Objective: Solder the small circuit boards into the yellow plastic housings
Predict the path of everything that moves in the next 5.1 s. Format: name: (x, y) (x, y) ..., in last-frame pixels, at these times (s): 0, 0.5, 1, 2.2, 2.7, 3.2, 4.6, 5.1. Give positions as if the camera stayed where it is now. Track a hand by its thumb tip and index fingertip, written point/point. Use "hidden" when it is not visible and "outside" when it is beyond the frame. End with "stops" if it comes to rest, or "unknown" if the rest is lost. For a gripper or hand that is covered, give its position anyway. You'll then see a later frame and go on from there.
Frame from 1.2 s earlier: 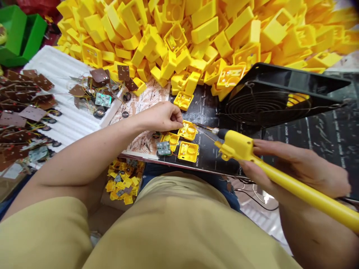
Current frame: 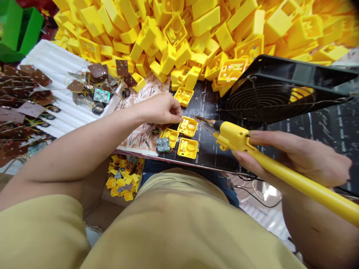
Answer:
yellow soldering gun: (228, 147) (231, 151) (223, 151) hidden hidden hidden (212, 120) (184, 120)
yellow plastic housing: (183, 96) (183, 96) (183, 96) (183, 96) (183, 96) (202, 114) (199, 140) (176, 142)
yellow plastic housing: hidden hidden hidden hidden hidden hidden (174, 140) (151, 132)
yellow plastic housing: hidden hidden hidden hidden hidden (174, 134) (150, 138) (154, 139)
left hand: (177, 122)/(177, 123) (175, 128)/(175, 129) (174, 129)/(175, 129) (178, 157)/(193, 140) (170, 105)/(177, 87) (176, 134)/(192, 117) (145, 148)/(151, 136) (162, 140)/(158, 118)

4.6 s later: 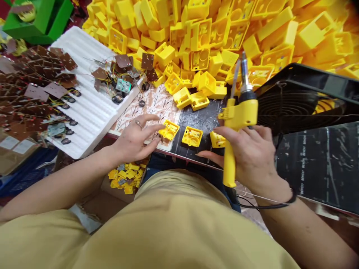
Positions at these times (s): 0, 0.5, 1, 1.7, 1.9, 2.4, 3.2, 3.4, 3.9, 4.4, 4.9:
yellow soldering gun: (237, 120) (207, 116) (223, 121) (246, 128) (227, 124) (246, 131) (202, 120) (236, 123) (241, 134) (202, 120) (224, 129)
yellow plastic housing: (219, 139) (198, 136) (213, 141) (235, 146) (216, 143) (224, 146) (226, 146) (226, 145) (222, 144) (224, 146) (224, 146)
yellow plastic housing: (192, 136) (169, 126) (199, 137) (199, 137) (199, 137) (199, 137) (195, 141) (203, 142) (203, 142) (197, 141) (205, 142)
yellow plastic housing: (169, 131) (172, 132) (174, 133) (203, 140) (179, 136) (183, 137) (183, 137) (183, 137) (183, 137) (184, 135) (186, 136)
small brown wired circuit board: (148, 61) (148, 61) (148, 61) (148, 61) (148, 61) (148, 61) (152, 123) (152, 136) (159, 132) (142, 127) (154, 131)
left hand: (161, 140)/(168, 129) (177, 135)/(175, 114) (176, 143)/(181, 123) (194, 153)/(209, 123) (181, 148)/(194, 121) (140, 53)/(134, 53) unknown
right hand: (198, 152)/(213, 131) (189, 146)/(187, 130) unknown

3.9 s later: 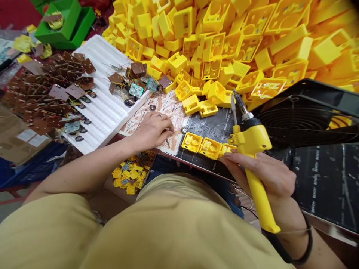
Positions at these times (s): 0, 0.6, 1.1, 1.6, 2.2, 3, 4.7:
yellow soldering gun: (250, 144) (210, 127) (233, 138) (262, 164) (249, 163) (237, 166) (232, 173)
small brown wired circuit board: (166, 134) (150, 129) (161, 133) (171, 133) (175, 133) hidden hidden
left hand: (170, 130)/(170, 132) (159, 127)/(161, 126) (169, 130)/(171, 132) (181, 135)/(180, 136) (183, 133)/(182, 135) (187, 132)/(187, 134) (188, 139)/(184, 141)
right hand: (224, 159)/(225, 158) (189, 147)/(191, 137) (214, 169)/(220, 142) (263, 171)/(284, 149) (249, 174)/(272, 157) (239, 179)/(242, 180) (237, 191)/(235, 193)

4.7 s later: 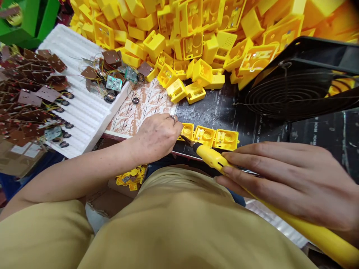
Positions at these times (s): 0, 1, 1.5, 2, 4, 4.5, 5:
yellow soldering gun: (219, 161) (228, 162) (217, 159) (235, 153) (228, 153) (279, 140) (260, 120)
yellow plastic housing: (186, 132) (186, 132) (186, 132) (186, 132) (186, 132) (180, 132) (150, 142)
left hand: (176, 130)/(172, 133) (174, 129)/(171, 133) (175, 130)/(171, 133) (173, 130)/(172, 132) (171, 125)/(170, 127) (177, 131)/(175, 125) (146, 109)/(152, 103)
right hand: (225, 179)/(224, 182) (237, 178)/(233, 164) (228, 187)/(222, 165) (241, 171)/(245, 150) (234, 167)/(232, 167) (251, 170)/(259, 142) unknown

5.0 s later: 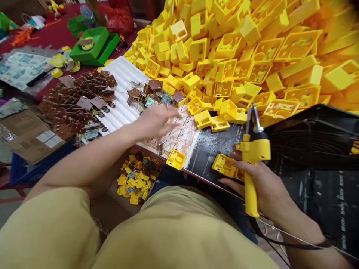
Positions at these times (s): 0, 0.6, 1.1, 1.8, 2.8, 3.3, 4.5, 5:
yellow soldering gun: (292, 164) (274, 143) (263, 120) (266, 122) (342, 169) (279, 155) (265, 148) (264, 170)
yellow plastic housing: (227, 164) (223, 162) (223, 162) (223, 162) (223, 162) (223, 162) (225, 161) (214, 160)
green wired circuit board: (166, 99) (207, 110) (227, 136) (224, 148) (243, 165) (226, 170) hidden (194, 145)
left hand: (177, 129)/(183, 124) (203, 85)/(200, 94) (205, 116)/(209, 116) (176, 170)/(181, 168) (228, 164)/(233, 169) (214, 157)/(207, 162) (205, 147)/(207, 149) (202, 150)/(204, 153)

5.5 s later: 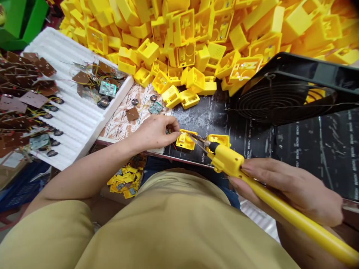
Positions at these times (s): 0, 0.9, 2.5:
yellow soldering gun: (230, 162) (256, 159) hidden
left hand: (175, 133)/(176, 135) (177, 130)/(178, 130) (174, 142)/(175, 143)
right hand: (233, 180)/(235, 167) (246, 163)/(265, 144) unknown

